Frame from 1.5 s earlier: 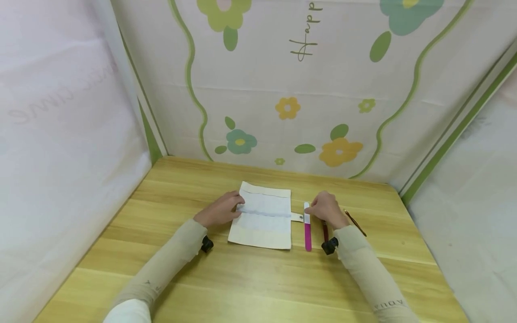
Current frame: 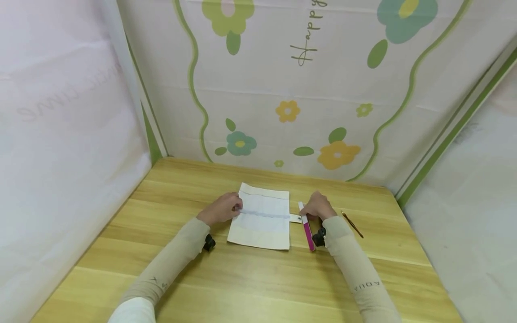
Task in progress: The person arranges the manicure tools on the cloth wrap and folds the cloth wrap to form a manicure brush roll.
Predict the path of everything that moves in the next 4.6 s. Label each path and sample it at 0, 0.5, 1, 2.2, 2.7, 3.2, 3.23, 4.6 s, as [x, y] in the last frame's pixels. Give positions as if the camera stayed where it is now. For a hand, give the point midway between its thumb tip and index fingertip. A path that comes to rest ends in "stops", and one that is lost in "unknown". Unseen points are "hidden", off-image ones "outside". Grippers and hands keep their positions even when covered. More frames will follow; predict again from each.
pink and white nail file: [307, 226] [304, 214] [284, 199] [251, 184] [246, 197] [242, 205] [242, 205] [242, 210]
right hand: [304, 215] [299, 202] [279, 186] [257, 174] [250, 187] [246, 197] stops

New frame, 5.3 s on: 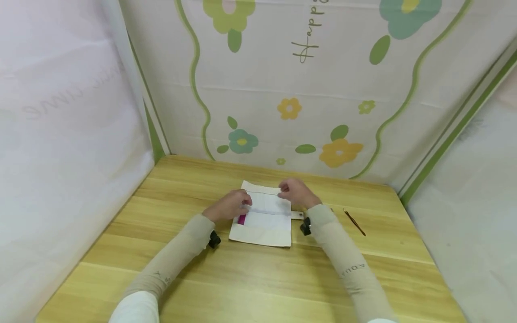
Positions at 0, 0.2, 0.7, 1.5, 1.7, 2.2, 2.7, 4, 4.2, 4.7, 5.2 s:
fluffy brush with dark red handle: [324, 224] [324, 224] [324, 224] [324, 224] [320, 221] [290, 204] [263, 188] [256, 207] stops
right hand: [278, 192] [298, 195] [327, 215] [327, 219] [321, 218] [291, 202] [265, 185] [256, 203] [258, 203] stops

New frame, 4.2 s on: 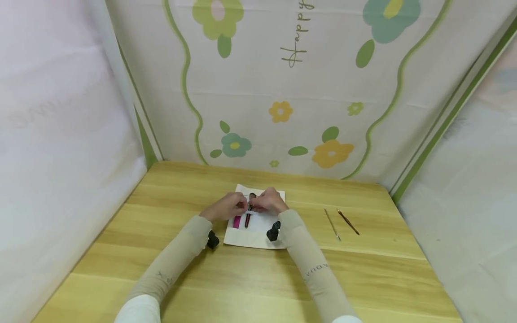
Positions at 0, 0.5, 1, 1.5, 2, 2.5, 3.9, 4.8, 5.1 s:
fluffy brush with dark red handle: [250, 210] [249, 211] [249, 213] [250, 211] [250, 214] [249, 215] [248, 223] stops
thin silver manicure tool: [332, 224] [332, 224] [332, 224] [332, 224] [332, 224] [332, 224] [332, 225] [324, 220] [304, 209]
left hand: [245, 212] [245, 213] [245, 212] [245, 212] [246, 212] [245, 212] [255, 216] stops
right hand: [252, 205] [254, 198] [253, 202] [251, 200] [250, 207] [250, 206] [331, 214] [324, 212] [310, 199]

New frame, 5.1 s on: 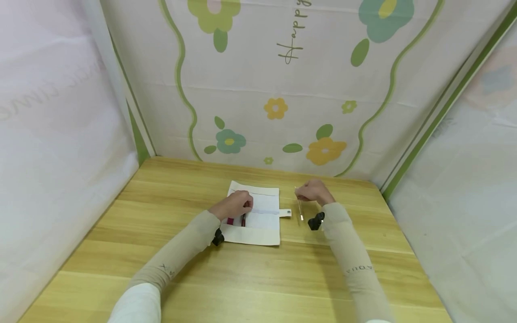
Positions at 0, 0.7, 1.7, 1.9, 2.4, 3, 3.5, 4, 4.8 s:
thin silver manicure tool: [299, 205] [263, 189] [252, 209] [250, 211] [250, 213] [250, 221] stops
right hand: [304, 196] [266, 182] [254, 200] [252, 202] [252, 208] [279, 197] [324, 204] [336, 211] [328, 209]

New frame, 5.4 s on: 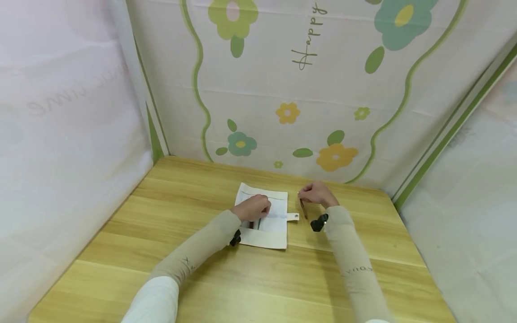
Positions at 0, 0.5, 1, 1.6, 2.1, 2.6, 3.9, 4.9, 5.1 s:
white cloth wrap: [262, 215] [261, 216] [261, 216] [261, 215] [261, 216] [261, 216] [260, 215] [271, 215] [280, 212]
slim dark red nail art brush: [303, 207] [277, 196] [270, 199] [269, 210] [269, 217] [270, 218] [290, 205] stops
left hand: [267, 216] [266, 214] [266, 213] [267, 213] [268, 213] [268, 212] [240, 186] [233, 198] [236, 209]
right hand: [301, 197] [278, 186] [271, 188] [270, 199] [271, 206] [271, 209] [289, 244] [309, 222] [320, 207]

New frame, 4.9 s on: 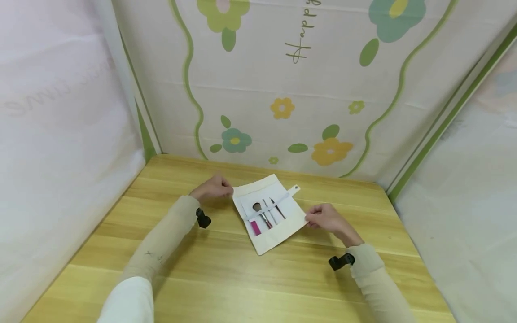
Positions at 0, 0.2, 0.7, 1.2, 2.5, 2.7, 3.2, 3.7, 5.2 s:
white cloth wrap: [267, 212] [276, 209] [281, 213] [280, 217] [279, 215] [279, 213] [279, 210] stops
left hand: [228, 196] [232, 207] [243, 236] [242, 238] [249, 231] [249, 227] [248, 212] [247, 211] [248, 218]
right hand: [306, 219] [316, 203] [311, 187] [309, 194] [311, 238] [311, 235] [310, 220] [307, 215] [305, 221]

